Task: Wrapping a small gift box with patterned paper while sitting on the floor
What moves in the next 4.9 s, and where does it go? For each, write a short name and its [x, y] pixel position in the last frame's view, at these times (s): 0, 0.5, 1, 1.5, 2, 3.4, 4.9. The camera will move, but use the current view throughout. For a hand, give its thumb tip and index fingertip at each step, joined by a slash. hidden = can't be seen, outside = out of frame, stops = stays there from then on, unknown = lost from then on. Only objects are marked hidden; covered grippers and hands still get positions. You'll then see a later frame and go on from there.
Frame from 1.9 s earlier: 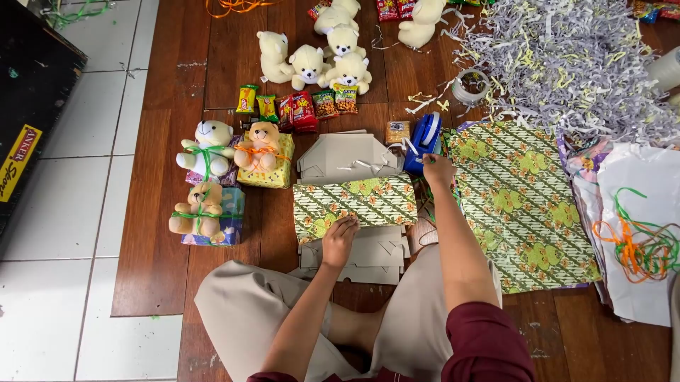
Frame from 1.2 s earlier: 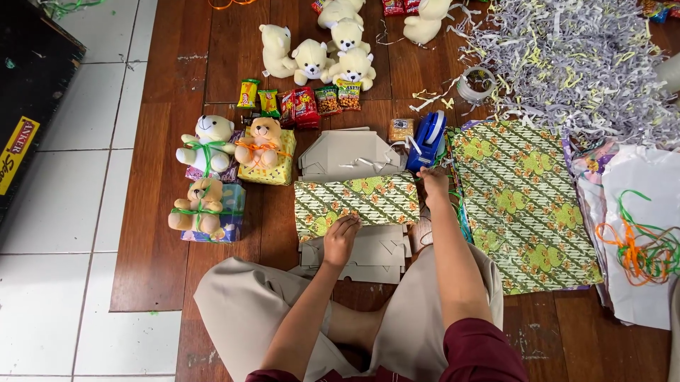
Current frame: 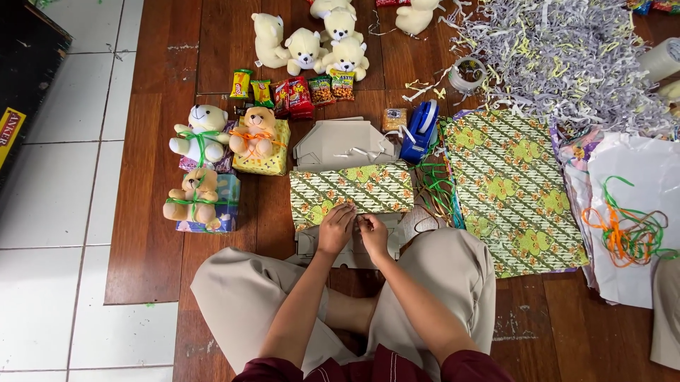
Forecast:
box in green floral wrapping paper: [352, 192] [352, 193] [351, 192] [352, 191] [350, 188] [355, 196] [369, 188]
left hand: [355, 213]/[356, 210] [357, 213]/[355, 211] [359, 212]/[356, 212] [356, 211]/[355, 208] [314, 193]/[288, 183] [307, 213]/[313, 210] [308, 211]/[310, 197]
right hand: [360, 217]/[359, 219] [360, 217]/[357, 218] [359, 217]/[359, 225] [366, 220]/[371, 233] [354, 205]/[355, 214] [374, 198]/[375, 190] [391, 185]/[398, 194]

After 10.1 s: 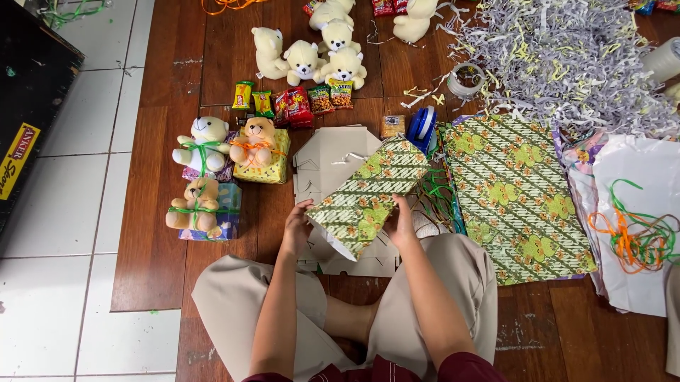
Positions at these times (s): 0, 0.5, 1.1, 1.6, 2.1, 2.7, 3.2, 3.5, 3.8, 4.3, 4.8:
box in green floral wrapping paper: [368, 195] [355, 218] [352, 226] [355, 227] [352, 227] [352, 227] [351, 226] [351, 227] [350, 226] [352, 232] [353, 234]
left hand: [308, 217]/[312, 199] [316, 204]/[321, 192] [318, 202]/[312, 187] [329, 206]/[326, 192] [334, 192]/[330, 190] [334, 171]/[332, 180] [332, 174]/[332, 185] [329, 170]/[330, 179] [333, 165]/[335, 167] [336, 181]/[334, 190] [333, 184]/[337, 189]
right hand: [391, 191]/[389, 197] [369, 201]/[377, 196] [359, 210]/[366, 201] [363, 212]/[378, 194] [362, 176]/[367, 181] [364, 179]/[361, 185] [363, 178]/[362, 185] [363, 179]/[360, 185] [362, 179]/[361, 184] [358, 185]/[357, 186] [353, 179]/[355, 193]

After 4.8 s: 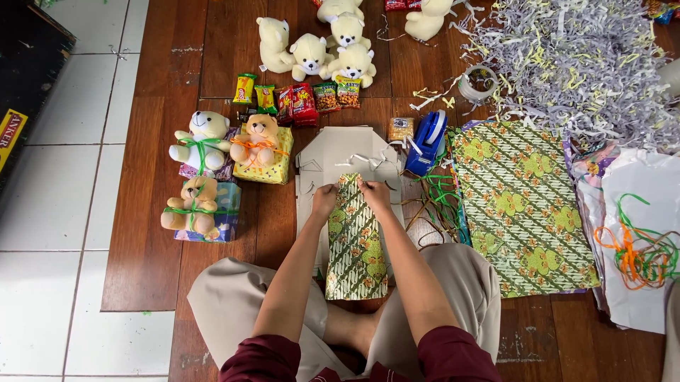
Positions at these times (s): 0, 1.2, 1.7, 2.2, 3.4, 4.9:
left hand: [336, 184]/[340, 189] [336, 187]/[338, 181] [336, 195]/[343, 196] [337, 197]/[343, 197] [347, 203]/[337, 199] [344, 211]/[349, 199]
right hand: [358, 181]/[359, 195] [360, 183]/[366, 180] [361, 189]/[363, 191] [370, 190]/[367, 196] [360, 199]/[362, 187] [357, 206]/[356, 197]

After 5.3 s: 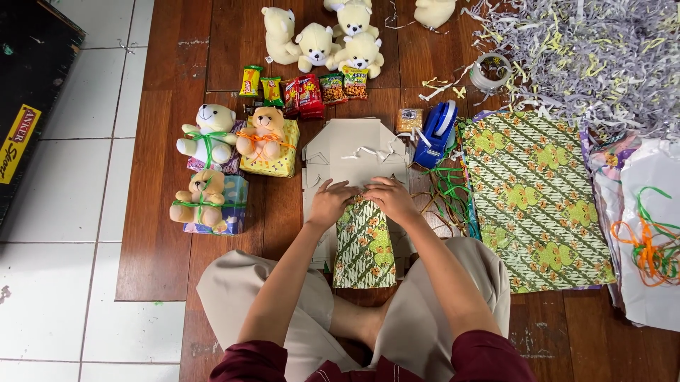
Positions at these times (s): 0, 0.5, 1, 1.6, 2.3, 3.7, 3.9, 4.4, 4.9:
box in green floral wrapping paper: [364, 241] [364, 241] [363, 236] [372, 201] [365, 200] [364, 207] [363, 204] [364, 205] [365, 210]
left hand: [356, 201]/[358, 193] [357, 198]/[361, 193] [354, 196]/[358, 194] [335, 204]/[334, 198] [354, 224]/[349, 222] [361, 171]/[366, 177] [348, 187]/[360, 163] [362, 170]/[360, 171] [391, 180]/[391, 180]
right hand: [366, 197]/[365, 196] [372, 207]/[371, 190] [364, 228]/[386, 216] [387, 218]/[388, 196] [354, 235]/[372, 208] [363, 230]/[377, 201] stops

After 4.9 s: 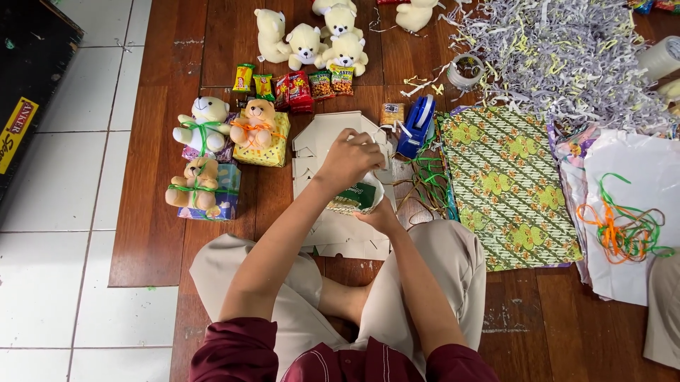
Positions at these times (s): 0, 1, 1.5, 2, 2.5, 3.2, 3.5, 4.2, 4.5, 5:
left hand: [377, 164]/[377, 164] [370, 203]/[371, 207] [348, 208]/[351, 206] [327, 197]/[332, 188] [322, 206]/[321, 182] [320, 209]/[320, 183] [318, 209]/[315, 182] [338, 213]/[346, 185] [336, 205]/[346, 186] [344, 172]/[347, 167]
right hand: [353, 217]/[364, 188] [363, 216]/[365, 201] [352, 213]/[358, 191] [355, 215]/[360, 191] [361, 214]/[364, 195] [356, 213]/[374, 182] [353, 218]/[382, 176] [346, 222]/[357, 180] stops

